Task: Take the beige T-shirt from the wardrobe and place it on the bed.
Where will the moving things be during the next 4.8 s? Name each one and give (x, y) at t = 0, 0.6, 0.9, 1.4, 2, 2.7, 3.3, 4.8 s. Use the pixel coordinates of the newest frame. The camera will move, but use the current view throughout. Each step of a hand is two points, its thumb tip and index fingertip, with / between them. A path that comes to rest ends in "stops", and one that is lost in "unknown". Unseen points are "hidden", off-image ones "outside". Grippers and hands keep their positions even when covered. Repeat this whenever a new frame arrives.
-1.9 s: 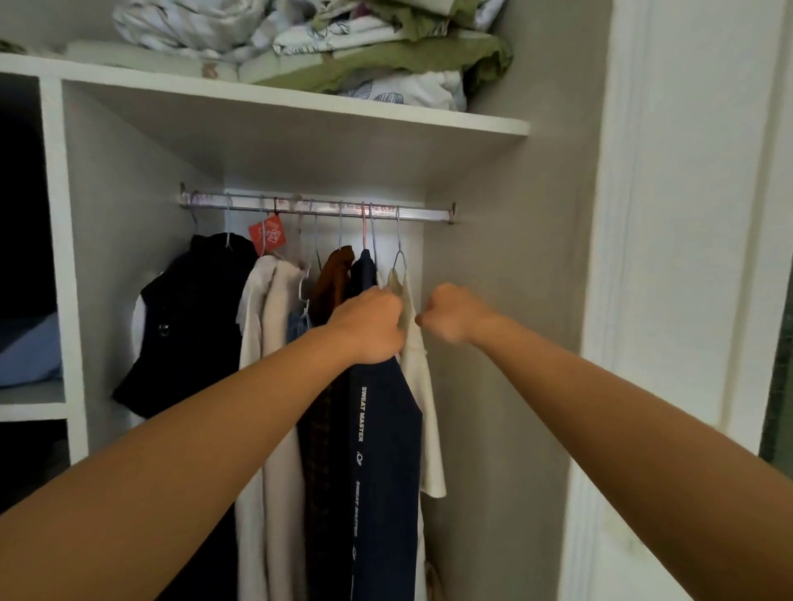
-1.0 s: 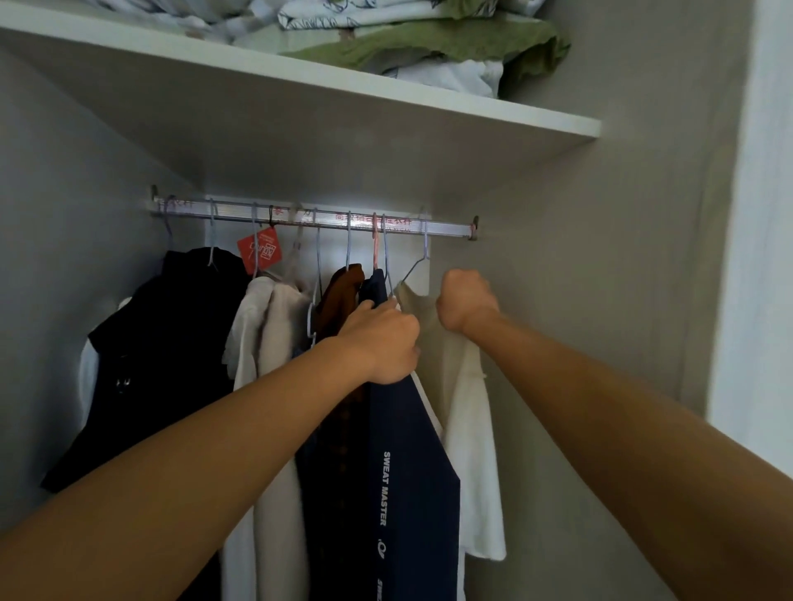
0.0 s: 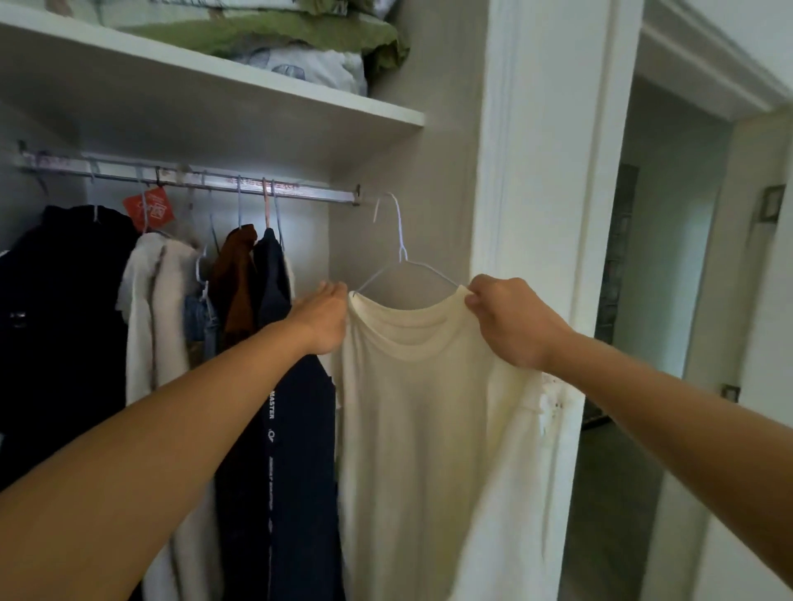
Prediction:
beige T-shirt on a hanger: (428, 459) outside outside hidden hidden hidden hidden hidden
left hand: (339, 313)/(341, 303) (455, 371)/(455, 377) (638, 448)/(637, 457) unknown
right hand: (475, 293)/(482, 310) (697, 429)/(704, 464) outside unknown

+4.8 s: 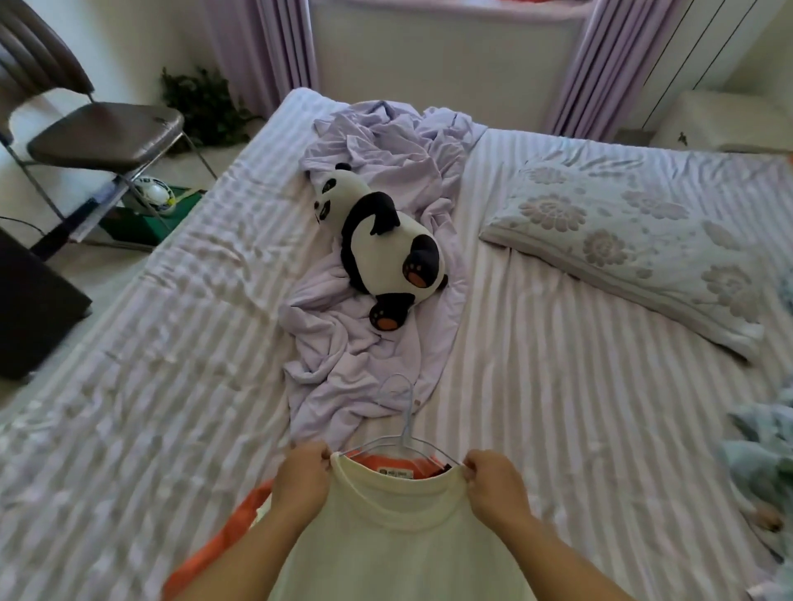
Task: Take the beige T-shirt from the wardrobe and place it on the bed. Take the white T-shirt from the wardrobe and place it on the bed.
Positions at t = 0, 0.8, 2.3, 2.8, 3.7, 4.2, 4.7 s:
beige T-shirt on a hanger: (399, 558) (381, 572) (381, 572) (381, 572) hidden hidden hidden
left hand: (322, 459)/(329, 465) (343, 437)/(338, 415) unknown
right hand: (473, 469)/(468, 478) (447, 444)/(449, 425) unknown

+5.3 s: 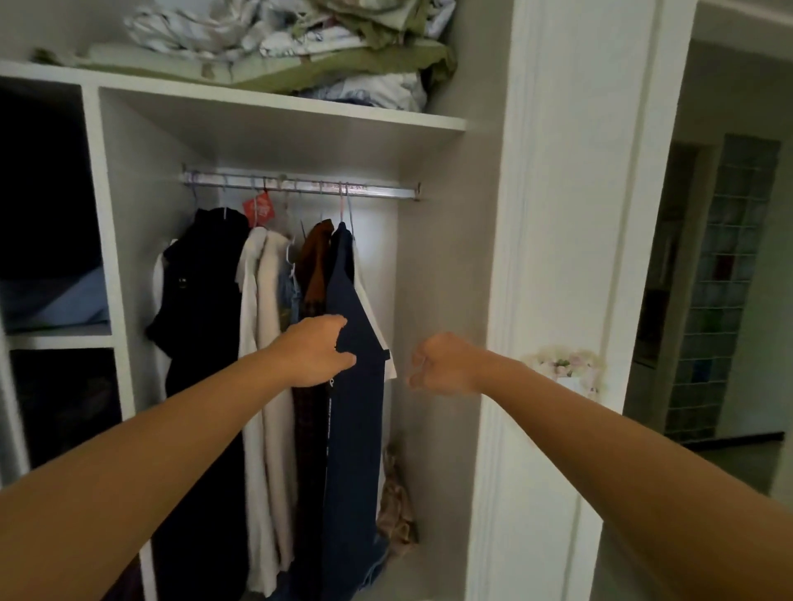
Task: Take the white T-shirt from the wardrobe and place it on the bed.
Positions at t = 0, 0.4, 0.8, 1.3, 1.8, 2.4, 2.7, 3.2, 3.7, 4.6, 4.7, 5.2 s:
white T-shirt with orange print on a hanger: (378, 335) (378, 335) (380, 329) (384, 313) (405, 324) (434, 360) (453, 392) (498, 480) outside hidden hidden hidden
left hand: (355, 356)/(347, 327) (343, 290)/(346, 277) (332, 253)/(350, 254) (336, 250)/(348, 249) (354, 276)/(351, 276) (366, 275)/(369, 241) (383, 271)/(390, 267) (458, 301)/(450, 313) (766, 430)/(768, 450) unknown
right hand: (404, 379)/(420, 374) (367, 292)/(385, 301) (354, 265)/(354, 275) (377, 251)/(376, 243) (422, 237)/(420, 238) (477, 254)/(466, 253) (515, 271)/(497, 267) (582, 341)/(586, 373) outside unknown

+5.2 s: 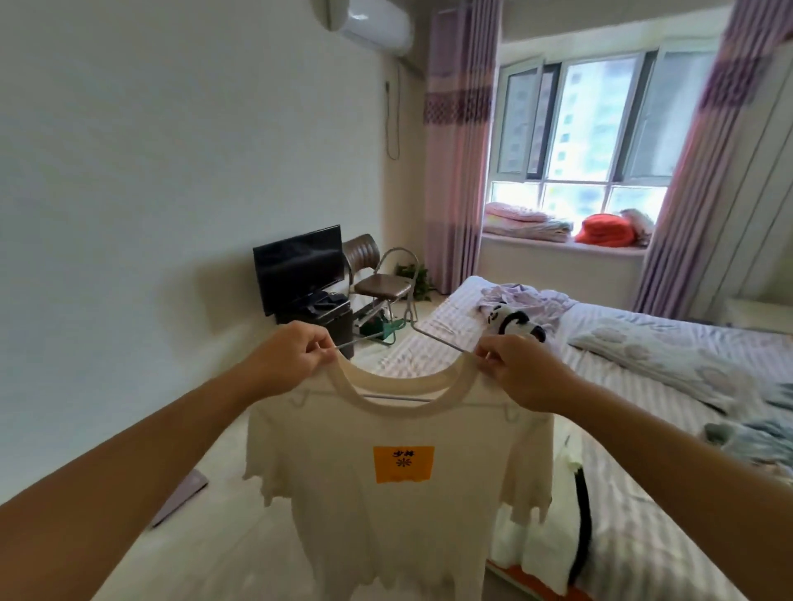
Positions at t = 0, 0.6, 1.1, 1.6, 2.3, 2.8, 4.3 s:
white T-shirt with orange print on a hanger: (399, 483) (538, 458) (542, 420) (532, 405) (529, 409) (522, 426) (496, 420)
left hand: (336, 351)/(338, 361) (482, 354)/(488, 358) (502, 349)/(505, 352) (505, 352)/(507, 351) (508, 360)/(508, 362) (502, 382)/(503, 382) (516, 296)/(509, 289)
right hand: (475, 358)/(476, 368) (601, 365)/(602, 373) (589, 363)/(589, 371) (574, 363)/(576, 365) (567, 375)/(562, 373) (553, 398)/(550, 396) (542, 289)/(549, 291)

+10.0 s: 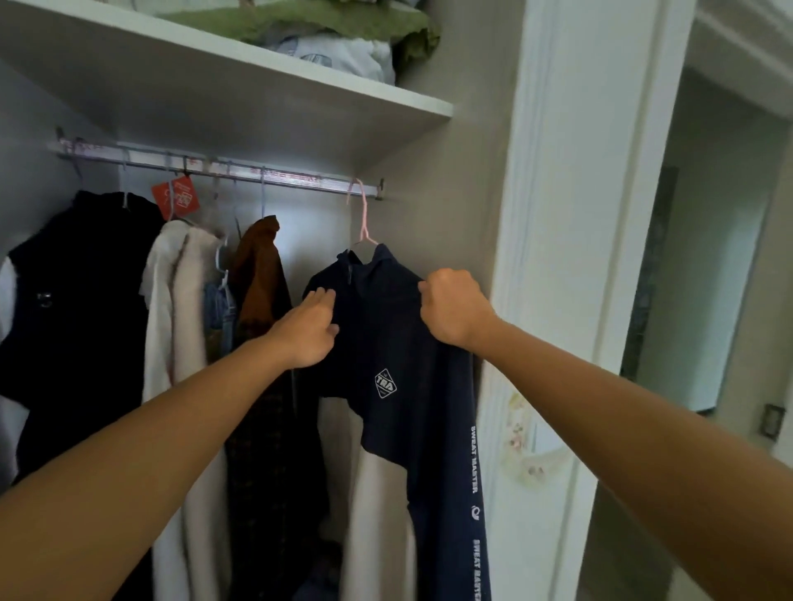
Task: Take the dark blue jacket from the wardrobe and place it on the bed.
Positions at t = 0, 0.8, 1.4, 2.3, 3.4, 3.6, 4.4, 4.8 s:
dark blue jacket on a pink hanger: (394, 427) outside hidden hidden hidden hidden hidden hidden
left hand: (336, 322)/(328, 281) (416, 369)/(403, 387) outside unknown
right hand: (432, 293)/(440, 313) (728, 495)/(742, 527) unknown

